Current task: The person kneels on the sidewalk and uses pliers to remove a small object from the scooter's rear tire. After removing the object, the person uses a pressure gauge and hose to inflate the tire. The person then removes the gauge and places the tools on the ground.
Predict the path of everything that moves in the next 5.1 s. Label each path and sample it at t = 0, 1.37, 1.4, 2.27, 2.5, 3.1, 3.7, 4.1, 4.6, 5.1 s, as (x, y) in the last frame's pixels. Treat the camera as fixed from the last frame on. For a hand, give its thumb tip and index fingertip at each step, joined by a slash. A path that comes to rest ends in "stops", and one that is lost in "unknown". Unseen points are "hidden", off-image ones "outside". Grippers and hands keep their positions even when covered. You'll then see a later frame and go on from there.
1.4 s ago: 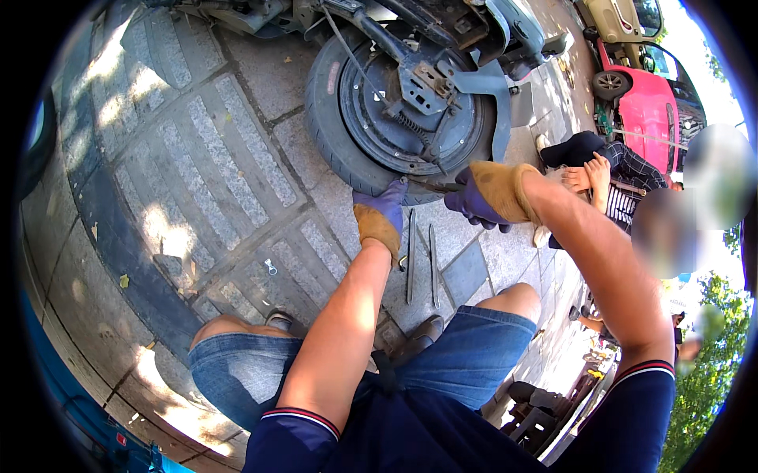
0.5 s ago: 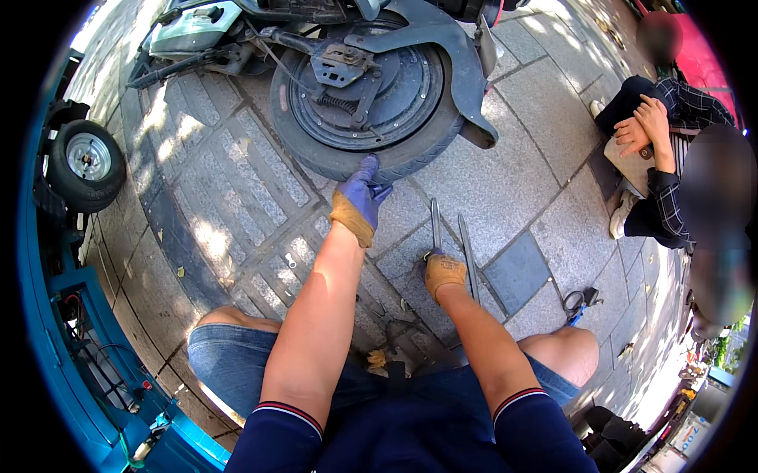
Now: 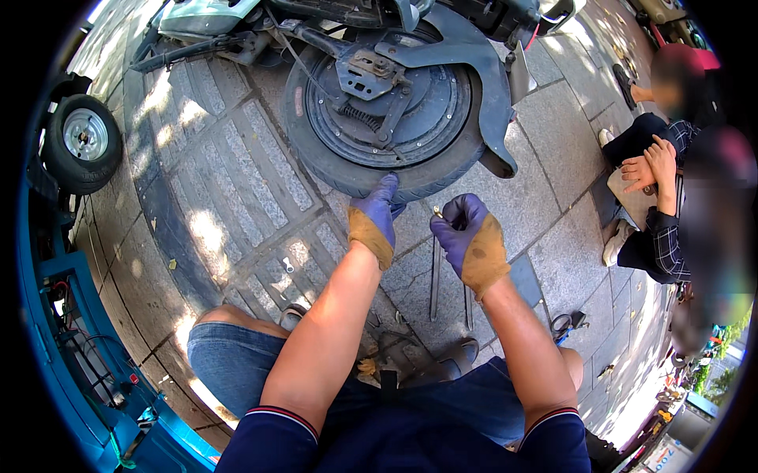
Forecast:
dark-handled needle-nose pliers: (388, 336) (388, 336) (388, 336) (388, 336) (388, 336) (388, 336) (388, 336) (388, 336) (379, 331) (398, 257)
left hand: (389, 176)/(383, 172) (406, 188)/(408, 192) (406, 188)/(408, 192) (409, 192)/(419, 191) (408, 193)/(418, 191) (392, 190)/(400, 191) (382, 189)/(395, 190) (333, 155)/(332, 156) (332, 173)/(332, 184) (416, 214)/(419, 217)
right hand: (436, 221)/(446, 220) (411, 189)/(417, 188) (410, 190)/(418, 189) (423, 194)/(424, 192) (423, 195)/(424, 194) (415, 196)/(422, 199) (397, 187)/(413, 199) (393, 279)/(402, 284) (390, 338)/(390, 333) (404, 259)/(418, 253)

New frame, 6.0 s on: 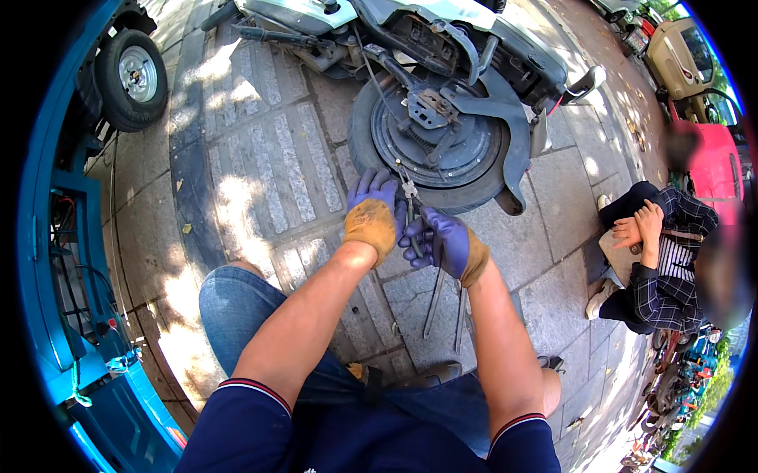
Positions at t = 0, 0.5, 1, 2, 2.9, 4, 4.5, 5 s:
dark-handled needle-nose pliers: (411, 205) (416, 178) (404, 177) (415, 231) (373, 194) (384, 203) (364, 193) (385, 170)
right hand: (430, 207)/(413, 230) (418, 205)/(416, 228) (417, 204)/(415, 224) (414, 245)/(406, 255) (418, 206)/(445, 208) (436, 207)/(456, 213) (418, 205)/(439, 212) (434, 173)/(459, 170)

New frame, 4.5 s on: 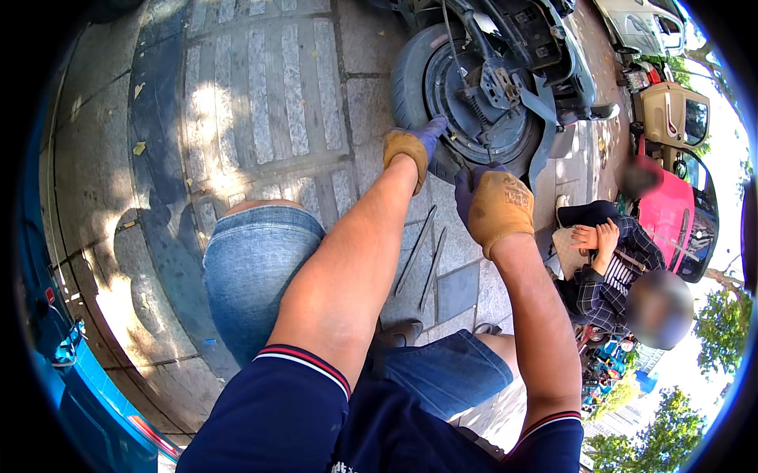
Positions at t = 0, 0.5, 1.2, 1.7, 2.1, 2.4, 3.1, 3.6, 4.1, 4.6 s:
dark-handled needle-nose pliers: (462, 163) (476, 142) (504, 198) (535, 204) (542, 190) (528, 175) (543, 213) (532, 192) (528, 169) (556, 248)
scooter rear wheel with black tire: (471, 102) (471, 102) (469, 106) (472, 102) (475, 112) (474, 118) (474, 118) (474, 118) (474, 118) (485, 120)
left hand: (444, 120)/(408, 141) (441, 123)/(410, 140) (440, 123)/(414, 140) (452, 137)/(443, 152) (452, 144)/(447, 152) (450, 147)/(439, 156) (461, 140)/(445, 157) (454, 145)/(443, 157) (461, 145)/(447, 162) (462, 166)/(441, 171)
right hand: (464, 177)/(476, 187) (484, 149)/(500, 153) (504, 210)/(508, 220) (518, 197)/(521, 192) (516, 171)/(528, 171) (512, 145)/(522, 134) (524, 188)/(530, 192) (511, 172)/(523, 172) (512, 136)/(519, 134) (550, 235)/(541, 239)

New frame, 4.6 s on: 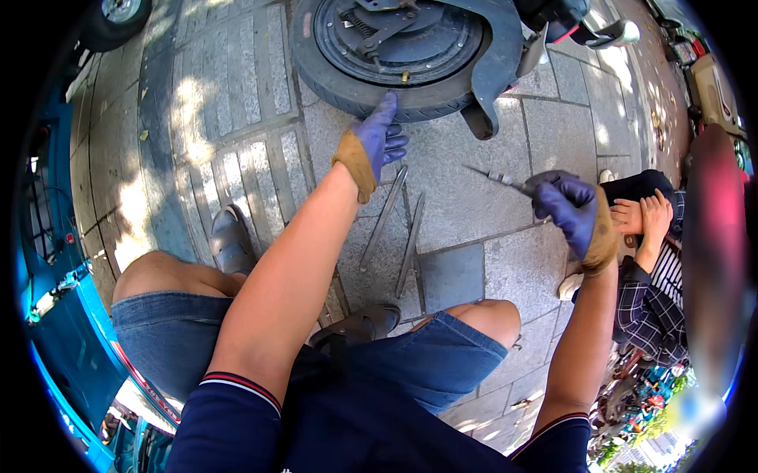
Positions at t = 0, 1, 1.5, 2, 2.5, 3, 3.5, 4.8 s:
dark-handled needle-nose pliers: (514, 183) (427, 280) stops
blue tire inflator with pressure gauge and hose: hidden (481, 328) (540, 343) (492, 322) (476, 291) (497, 289) (507, 268) (526, 245)
left hand: (396, 98)/(394, 115) (392, 226)/(379, 200) (472, 241)/(437, 228) (431, 121)/(406, 147) (358, 262)/(352, 254) (293, 229)/(296, 218) (352, 125)/(375, 94) (393, 77)/(387, 78)
right hand: (542, 185)/(533, 194) (474, 348)/(467, 347) (526, 348)/(535, 348) (493, 335)/(503, 331) (473, 317)/(486, 314) (493, 316)/(504, 312) (501, 296)/(502, 292) (510, 272)/(507, 272)

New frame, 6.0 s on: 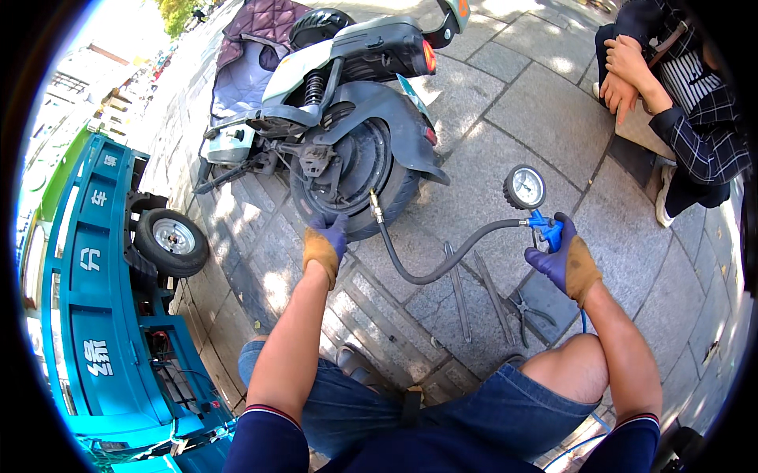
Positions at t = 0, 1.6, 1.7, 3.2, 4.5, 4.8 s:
blue tire inflator with pressure gauge and hose: (533, 216) (549, 213) stops
left hand: (345, 215)/(344, 221) (334, 201)/(329, 225) (335, 201)/(330, 225) unknown
right hand: (535, 252)/(560, 216) (547, 249)/(565, 218) stops

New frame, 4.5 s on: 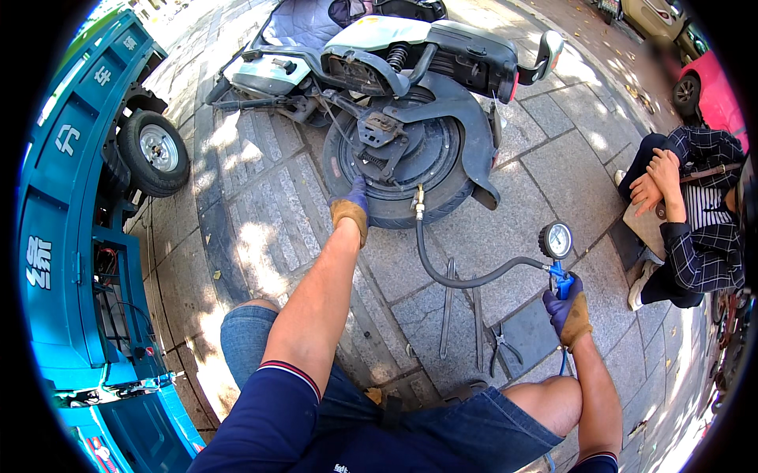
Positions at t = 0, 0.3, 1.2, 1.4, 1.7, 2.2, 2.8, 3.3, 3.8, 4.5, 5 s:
left hand: (360, 178)/(341, 201) (362, 177)/(342, 201) (360, 178)/(340, 201) (360, 178)/(340, 201) (361, 178)/(340, 201) (360, 178)/(339, 202) (351, 175)/(345, 199) (357, 175)/(346, 197) (359, 177)/(344, 203) (356, 177)/(342, 201) (387, 198)/(360, 196)

